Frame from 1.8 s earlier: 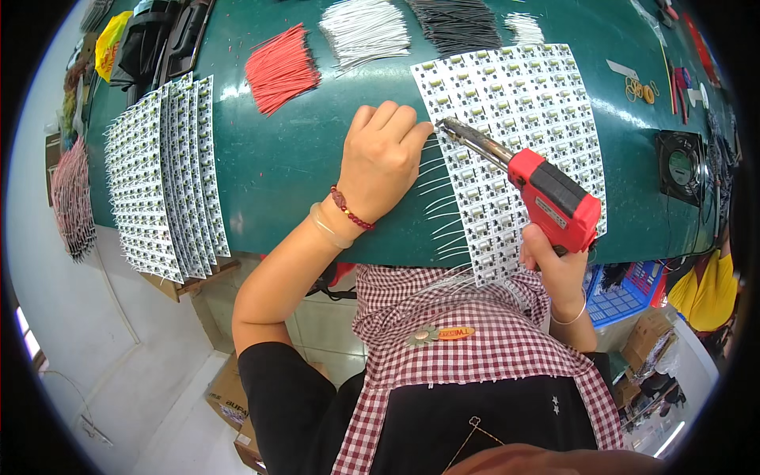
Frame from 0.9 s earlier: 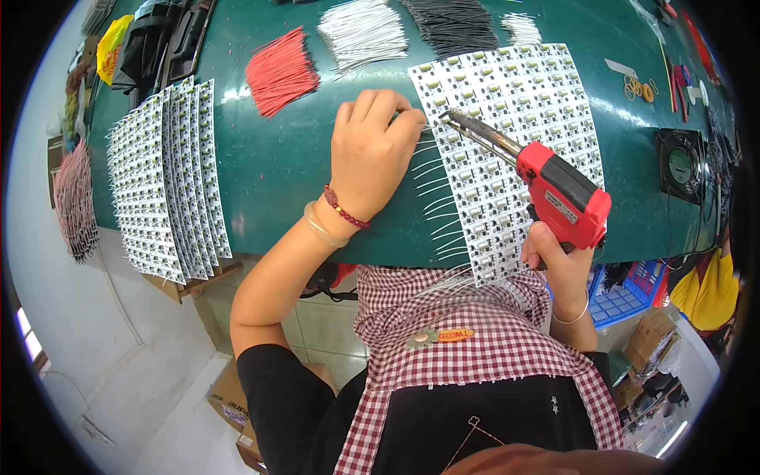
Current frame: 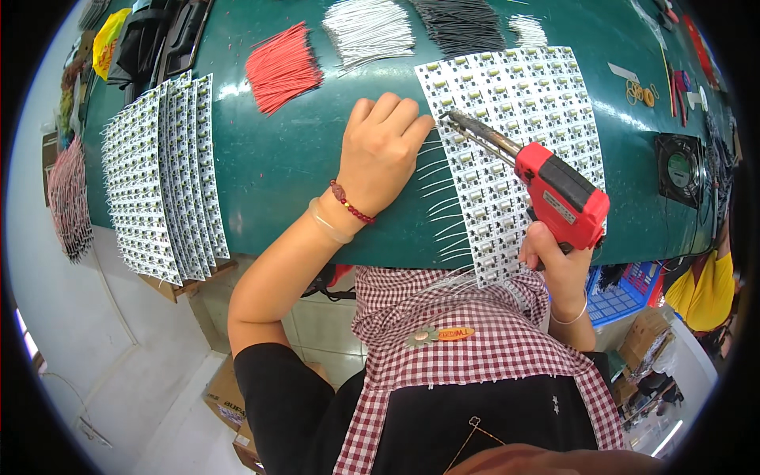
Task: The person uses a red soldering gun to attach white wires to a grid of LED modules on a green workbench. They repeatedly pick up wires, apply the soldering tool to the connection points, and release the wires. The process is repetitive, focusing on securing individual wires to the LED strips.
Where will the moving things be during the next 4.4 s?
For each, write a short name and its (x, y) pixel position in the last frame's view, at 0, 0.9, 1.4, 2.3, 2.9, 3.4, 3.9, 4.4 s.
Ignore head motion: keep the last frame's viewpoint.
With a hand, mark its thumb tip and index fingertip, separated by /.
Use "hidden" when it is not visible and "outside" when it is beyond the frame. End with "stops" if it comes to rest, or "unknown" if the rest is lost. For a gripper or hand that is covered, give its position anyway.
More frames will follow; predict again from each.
red soldering gun: (551, 186) (545, 189) (550, 188) (578, 183) (561, 156) (549, 171) (553, 168) (565, 165)
right hand: (526, 227)/(533, 217) (530, 221)/(529, 229) (525, 230)/(531, 220) (557, 218)/(551, 192) (553, 193)/(545, 178) (533, 211)/(536, 184) (535, 212)/(541, 180) (544, 208)/(549, 190)

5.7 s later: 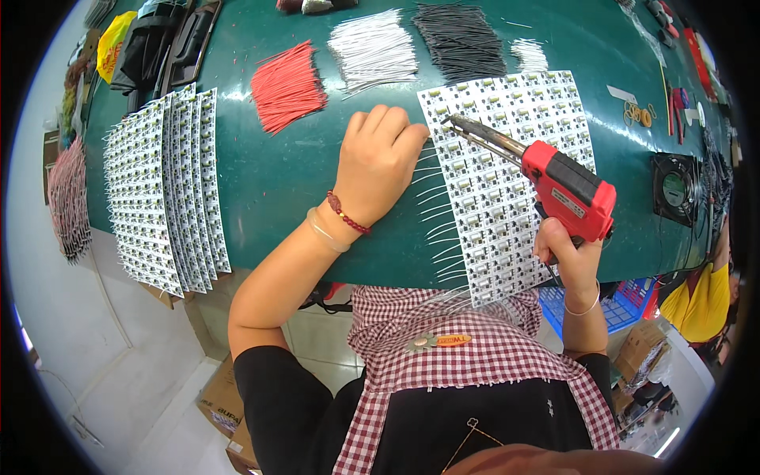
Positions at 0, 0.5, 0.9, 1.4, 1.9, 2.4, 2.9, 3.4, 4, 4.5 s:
red soldering gun: (558, 184) (550, 181) (544, 184) (560, 178) (545, 166) (548, 168) (542, 168) (547, 163) (551, 163) (541, 159)
left hand: (415, 138)/(420, 134) (414, 135)/(419, 130) (411, 138)/(419, 133) (415, 134)/(418, 129) (413, 126)/(417, 122) (415, 125)/(418, 123) (416, 124)/(417, 124) (416, 124)/(417, 123) (414, 122)/(416, 122) (411, 115)/(411, 116)
right hand: (540, 223)/(543, 215) (533, 223)/(538, 204) (533, 222)/(534, 215) (541, 217)/(542, 208) (531, 206)/(534, 192) (531, 210)/(534, 197) (529, 209)/(531, 200) (535, 200)/(534, 204) (536, 203)/(536, 199) (532, 192)/(530, 195)

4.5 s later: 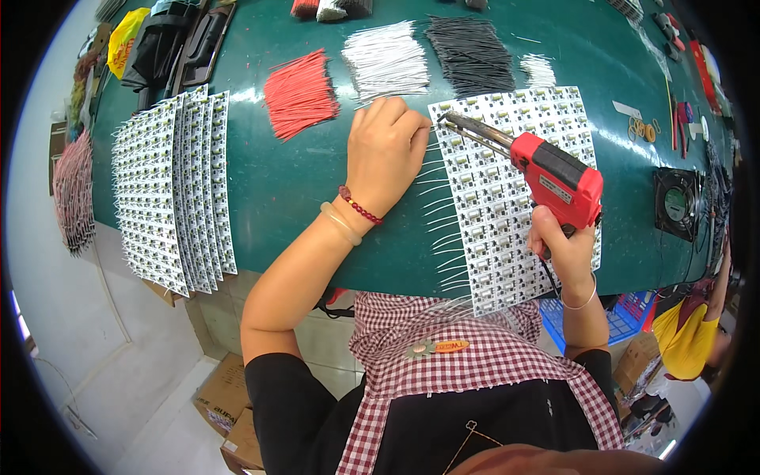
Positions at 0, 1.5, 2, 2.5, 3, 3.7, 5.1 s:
red soldering gun: (546, 173) (553, 188) (545, 188) (558, 188) (642, 221) (625, 237) (627, 250)
left hand: (422, 127)/(422, 128) (426, 129)/(425, 126) (426, 127)/(421, 126) (426, 126)/(421, 126) (431, 139)/(435, 129) (479, 290)/(504, 265) outside
right hand: (537, 205)/(534, 208) (539, 220)/(535, 213) (526, 225)/(530, 219) (541, 221)/(540, 220) (636, 242)/(619, 219) (618, 253)/(603, 239) (618, 261)/(605, 247)

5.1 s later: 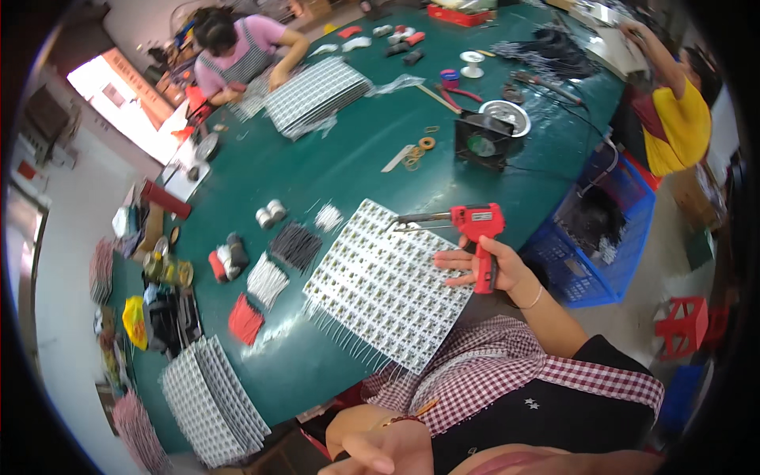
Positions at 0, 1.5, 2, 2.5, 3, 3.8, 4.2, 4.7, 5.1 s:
right hand: (479, 237)/(460, 245) (488, 223)/(468, 228) (490, 225)/(472, 231) (486, 230)/(466, 238) stops

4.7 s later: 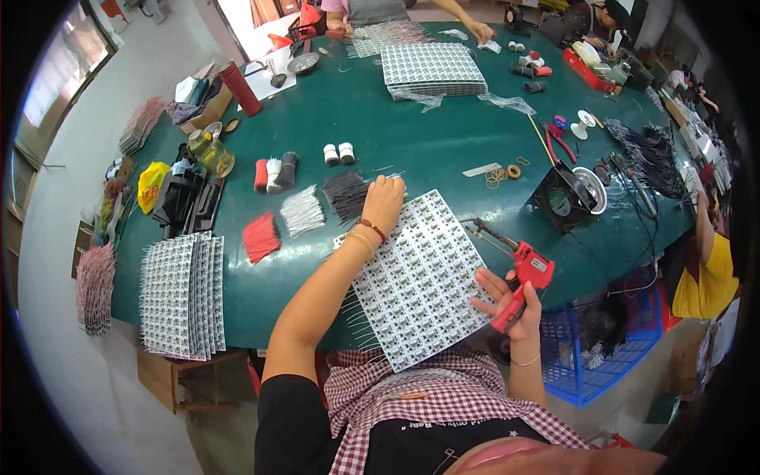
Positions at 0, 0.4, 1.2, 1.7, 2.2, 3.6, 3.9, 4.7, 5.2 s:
red soldering gun: (531, 267) (533, 268) (472, 290) (463, 301) (451, 307) (429, 363) (439, 362) (453, 352) (456, 341)
small bunch of short white wires: (397, 182) (400, 179) (452, 333) (440, 342) (437, 347) hidden hidden (440, 391) (440, 371)
left hand: (395, 195)/(397, 193) (395, 197)/(400, 192) (449, 333)/(449, 340) (435, 338)/(439, 342) (429, 343)/(435, 341) (428, 377)/(428, 378) (429, 384)/(429, 384) (424, 378)/(424, 375) (435, 369)/(435, 366)
right hand: (529, 282)/(512, 276) (529, 283)/(512, 276) (459, 319)/(459, 308) (447, 330)/(450, 326) (440, 339)/(443, 324) (435, 386)/(440, 359) (439, 389)/(443, 361) (443, 390)/(439, 379) (442, 371)/(450, 351)

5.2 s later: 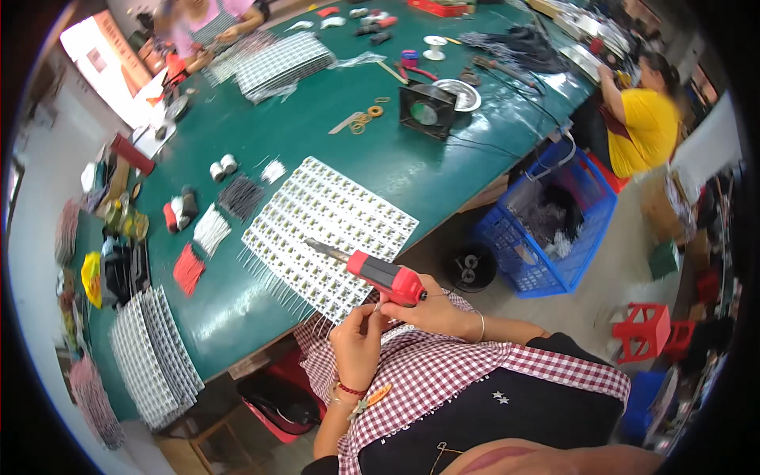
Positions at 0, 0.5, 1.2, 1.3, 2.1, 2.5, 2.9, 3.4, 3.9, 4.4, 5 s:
red soldering gun: (381, 275) (345, 261) (357, 204) (355, 198) (303, 219) (302, 223) (306, 224) (302, 221) (310, 209) (303, 210) (299, 217)
small bunch of short white wires: (376, 308) (346, 301) (270, 282) (260, 280) (254, 243) (252, 242) (252, 241) (252, 241) (251, 242) (246, 239) (252, 240)
left hand: (378, 312)/(378, 309) (344, 301)/(346, 299) (276, 290)/(276, 286) (262, 286)/(262, 282) (250, 256)/(251, 245) (251, 254)/(251, 244) (251, 254)/(250, 244) (251, 254)/(251, 244) (251, 254)/(251, 245) (243, 251)/(243, 241) (249, 253)/(248, 245)
right hand: (382, 309)/(382, 288) (348, 297)/(348, 287) (345, 246)/(347, 228) (345, 233)/(347, 219) (304, 244)/(310, 241) (304, 249)/(311, 246) (307, 250)/(314, 243) (304, 247)/(312, 244) (311, 235)/(313, 227) (305, 236)/(311, 237) (301, 243)/(308, 242)

